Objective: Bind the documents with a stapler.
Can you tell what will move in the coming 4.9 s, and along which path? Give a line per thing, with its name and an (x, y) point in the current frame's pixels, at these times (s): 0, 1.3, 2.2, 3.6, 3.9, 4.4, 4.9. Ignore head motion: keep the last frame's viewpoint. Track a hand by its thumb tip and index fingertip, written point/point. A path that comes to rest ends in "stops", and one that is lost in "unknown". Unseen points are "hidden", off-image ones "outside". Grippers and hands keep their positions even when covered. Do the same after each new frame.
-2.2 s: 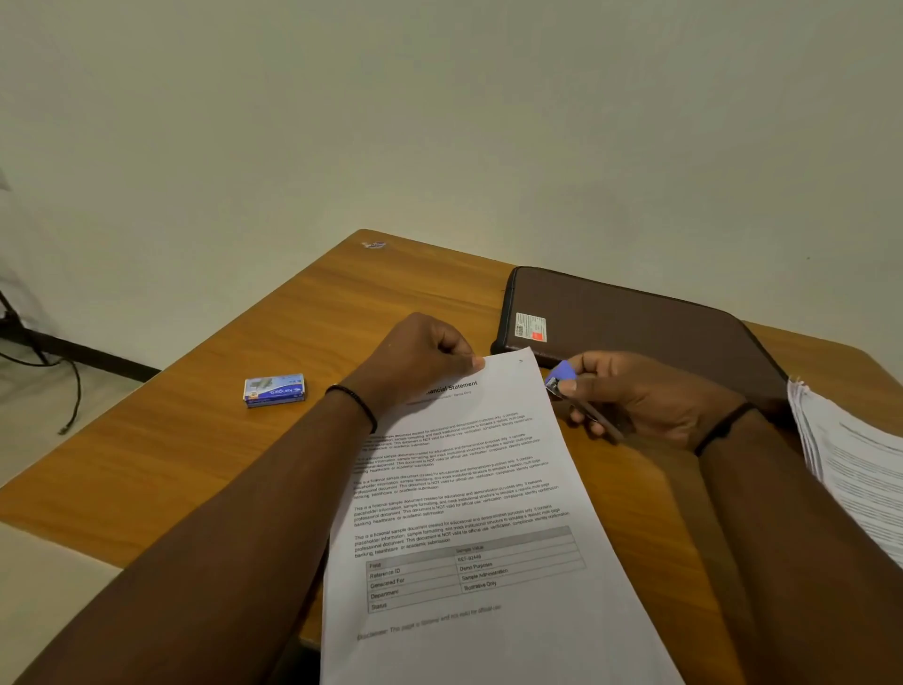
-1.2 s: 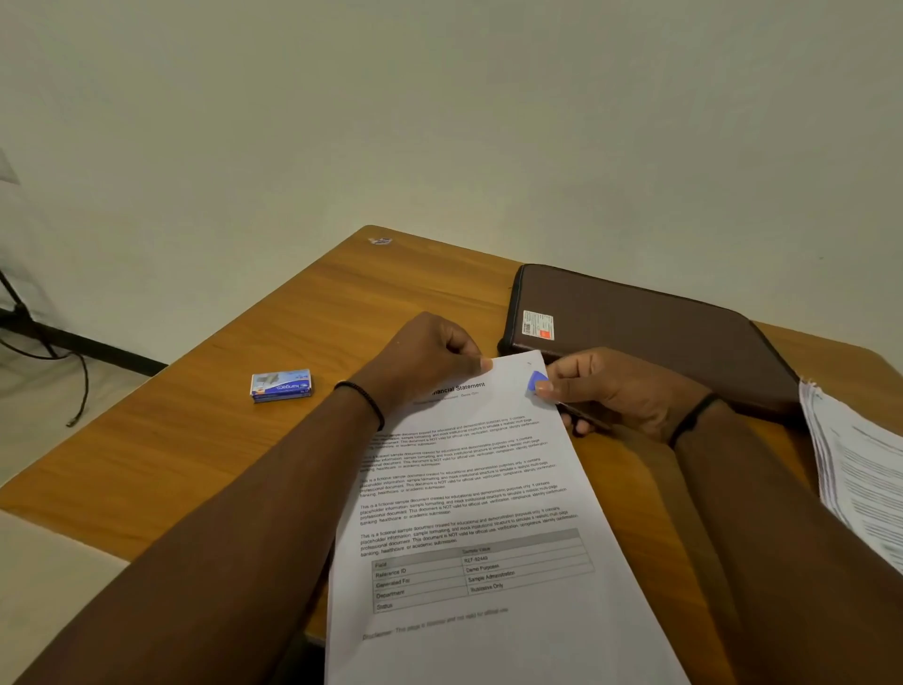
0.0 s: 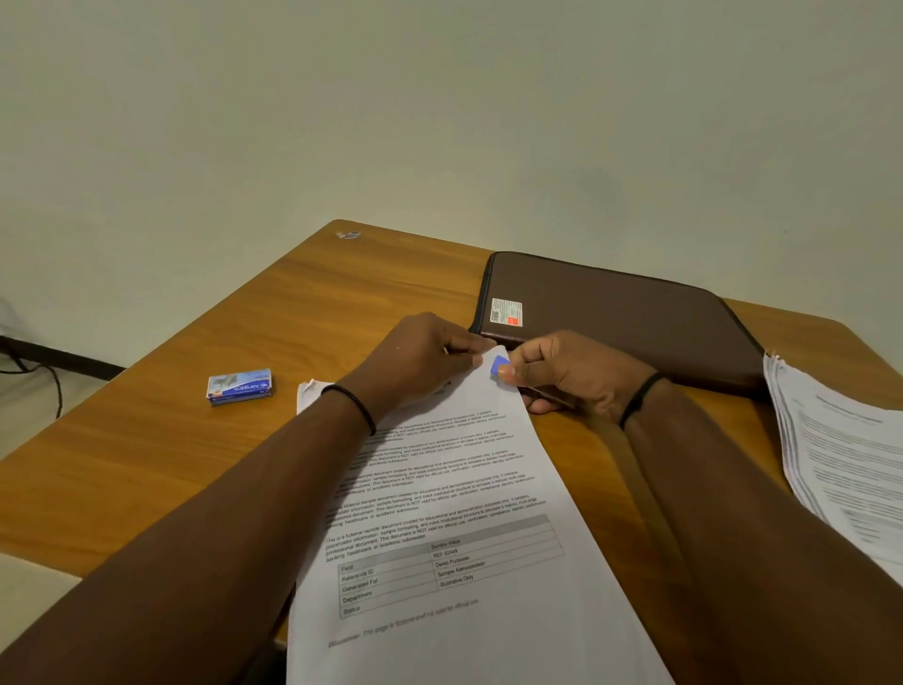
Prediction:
financial statement paper stack: (444, 516) (442, 486) (362, 441) (287, 375) stops
blue and silver stapler: (525, 383) hidden (576, 405) (453, 262) (483, 257) (490, 263) (495, 253)
small blue staple box: (240, 387) (240, 387) (240, 387) (411, 254) (438, 262) (459, 265) (465, 257)
left hand: (474, 354)/(487, 337) (466, 309)/(466, 317) (275, 309)/(250, 331) (412, 255)/(402, 250) (438, 257)/(429, 257) (451, 267)/(448, 259) (463, 270)/(466, 253)
right hand: (498, 370)/(498, 382) (496, 363)/(518, 329) (432, 368)/(442, 364) (464, 261)/(456, 273) (490, 269)/(485, 282) (491, 274)/(490, 277) (491, 276)/(487, 273)

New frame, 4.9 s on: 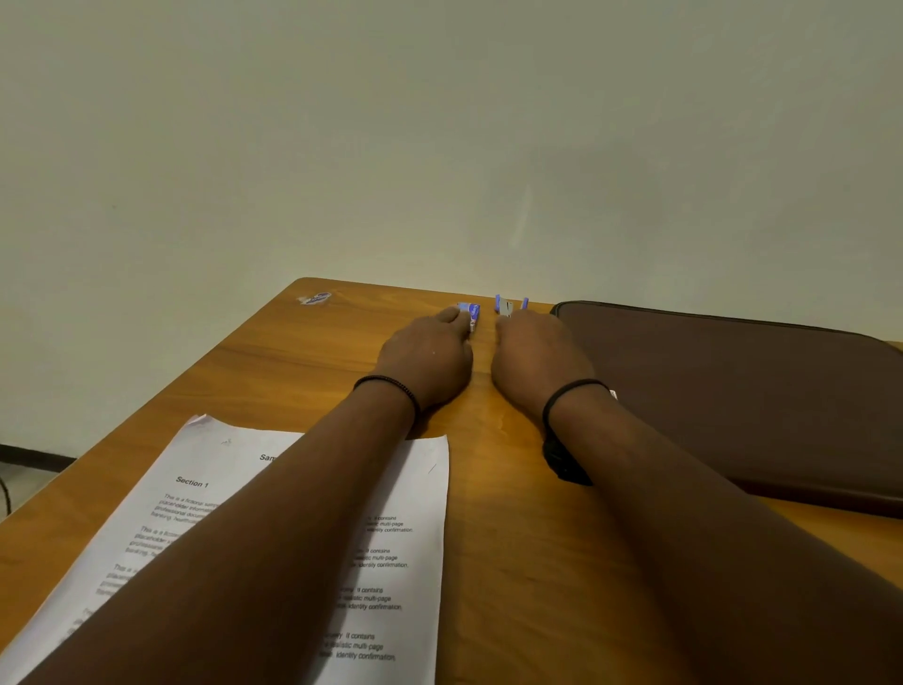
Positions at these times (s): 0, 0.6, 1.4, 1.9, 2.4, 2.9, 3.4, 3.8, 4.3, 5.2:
left hand: (467, 334)/(469, 308) (468, 336)/(467, 300) (825, 502)/(795, 487) outside outside unknown
right hand: (508, 341)/(501, 334) (508, 338)/(501, 326) outside outside outside unknown

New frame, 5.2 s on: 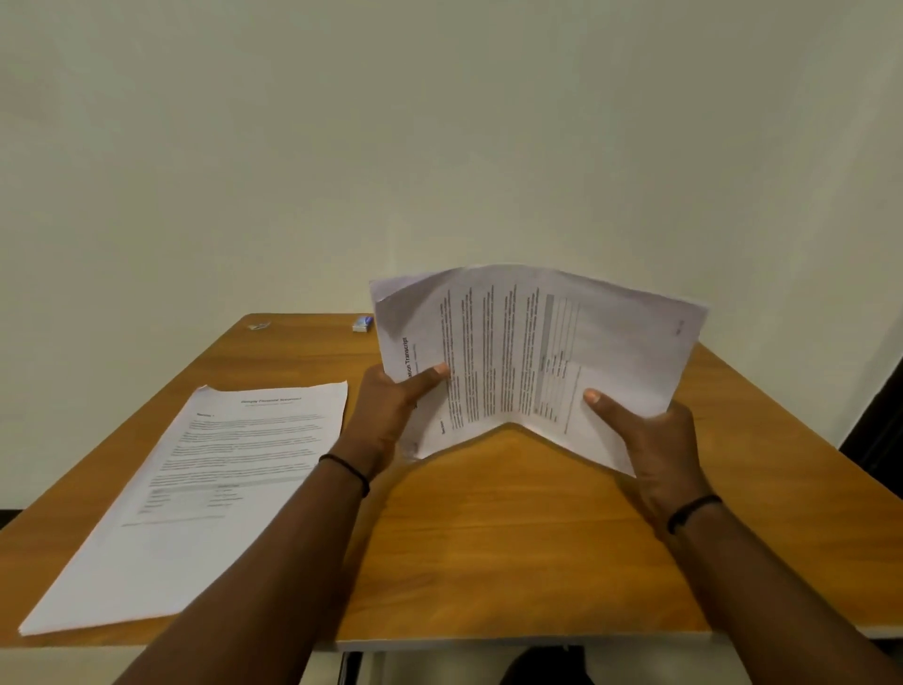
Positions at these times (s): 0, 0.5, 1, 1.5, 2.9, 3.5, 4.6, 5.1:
education transcript paper stack: (533, 360) (506, 418) (492, 429) (467, 429) (468, 419) (474, 425) stops
left hand: (445, 371)/(440, 357) (447, 415)/(448, 403) (422, 417)/(412, 407) (393, 391)/(405, 404) (369, 364)/(400, 396) (373, 371)/(397, 394) (369, 362)/(400, 391) (368, 361)/(399, 401)
right hand: (591, 396)/(611, 375) (589, 408)/(617, 374) (401, 482)/(407, 467) (398, 471)/(415, 478) (389, 455)/(405, 457) (445, 398)/(440, 396) (452, 386)/(445, 392) (405, 444)/(414, 443)

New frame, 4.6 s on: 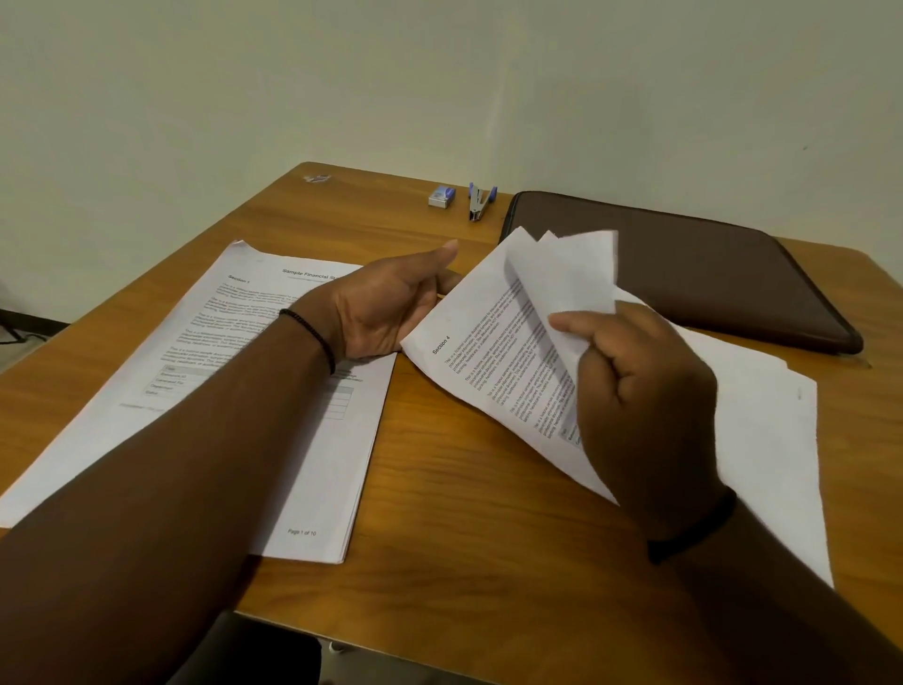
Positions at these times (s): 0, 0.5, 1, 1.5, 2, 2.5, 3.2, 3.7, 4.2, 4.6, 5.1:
education transcript paper stack: (642, 393) (642, 393) (631, 390) (644, 392) (658, 390) (657, 397) (613, 384) (706, 363) outside (813, 286) (848, 288)
left hand: (456, 248)/(490, 297) (455, 246)/(491, 315) (453, 243)/(495, 305) (450, 237)/(491, 314) (457, 273)/(477, 320) (463, 270)/(467, 330) (500, 320)/(523, 300) (564, 126)/(544, 57) (782, 249)/(737, 174) (694, 178)/(696, 172) outside
right hand: (598, 315)/(569, 317) (494, 381)/(504, 379) (654, 303)/(635, 283) (480, 388)/(495, 379) (543, 334)/(568, 319) (525, 346)/(517, 330) (628, 298)/(666, 249) (827, 191)/(833, 217) outside outside outside

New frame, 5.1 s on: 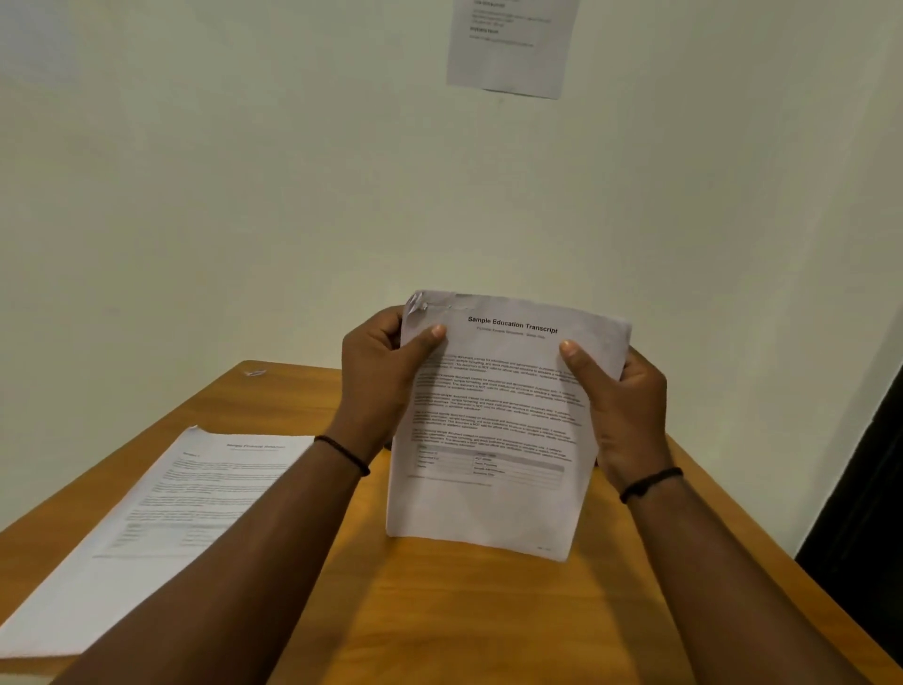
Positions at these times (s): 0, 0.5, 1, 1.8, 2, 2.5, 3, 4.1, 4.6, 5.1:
education transcript paper stack: (497, 424) (493, 426) (492, 427) (486, 416) (484, 415) (490, 431) (493, 447) (434, 573) (422, 574) (420, 575)
left hand: (438, 329)/(441, 321) (428, 317)/(426, 303) (405, 285)/(426, 298) (442, 422)/(442, 407) (437, 435)/(438, 424) (437, 426)/(440, 414) (417, 290)/(440, 301) (366, 454)/(362, 469) (452, 451)/(448, 459) (449, 454)/(442, 464)
right hand: (566, 343)/(572, 347) (564, 347)/(569, 355) (562, 346)/(569, 355) (523, 428)/(532, 410) (522, 443)/(530, 425) (593, 328)/(579, 348) (594, 330)/(580, 341) (497, 458)/(493, 478) (464, 448)/(459, 463) (469, 448)/(461, 460)

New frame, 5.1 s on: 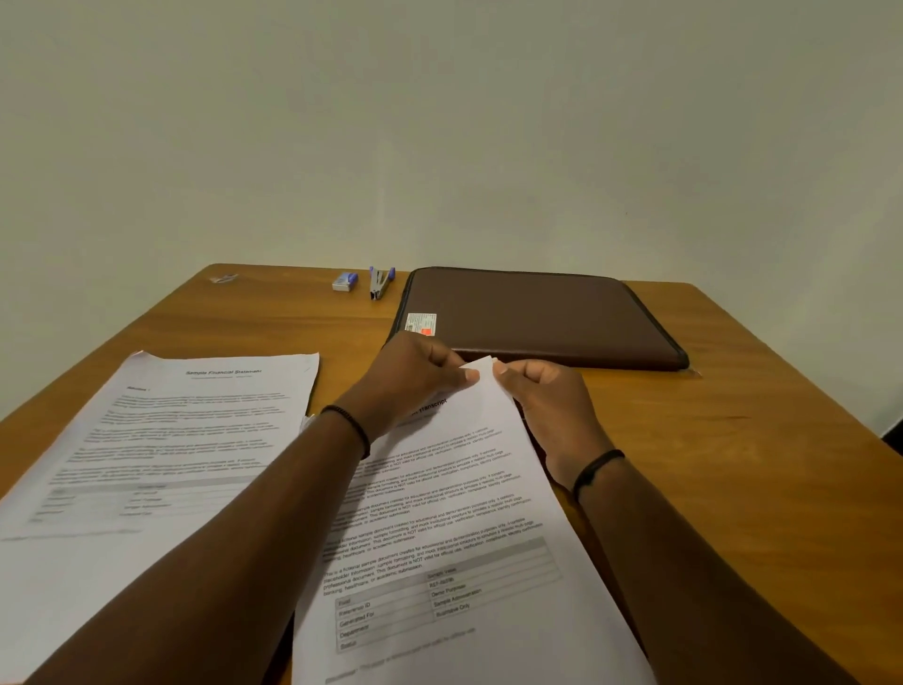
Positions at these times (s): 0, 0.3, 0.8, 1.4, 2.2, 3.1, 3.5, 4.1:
education transcript paper stack: (444, 523) (444, 522) (444, 524) (444, 523) (447, 526) (511, 275) (499, 305) (447, 496)
left hand: (472, 372)/(464, 384) (474, 374)/(481, 349) (475, 371)/(484, 357) (475, 370)/(488, 366) (480, 374)/(468, 388) (422, 167)/(435, 184) (421, 205)/(436, 223) (337, 367)/(337, 388)
right hand: (499, 363)/(489, 380) (501, 372)/(502, 369) (502, 368)/(499, 366) (506, 374)/(494, 377) (487, 387)/(484, 397) (718, 105)/(709, 127) (677, 177)/(653, 196) (523, 383)/(505, 391)

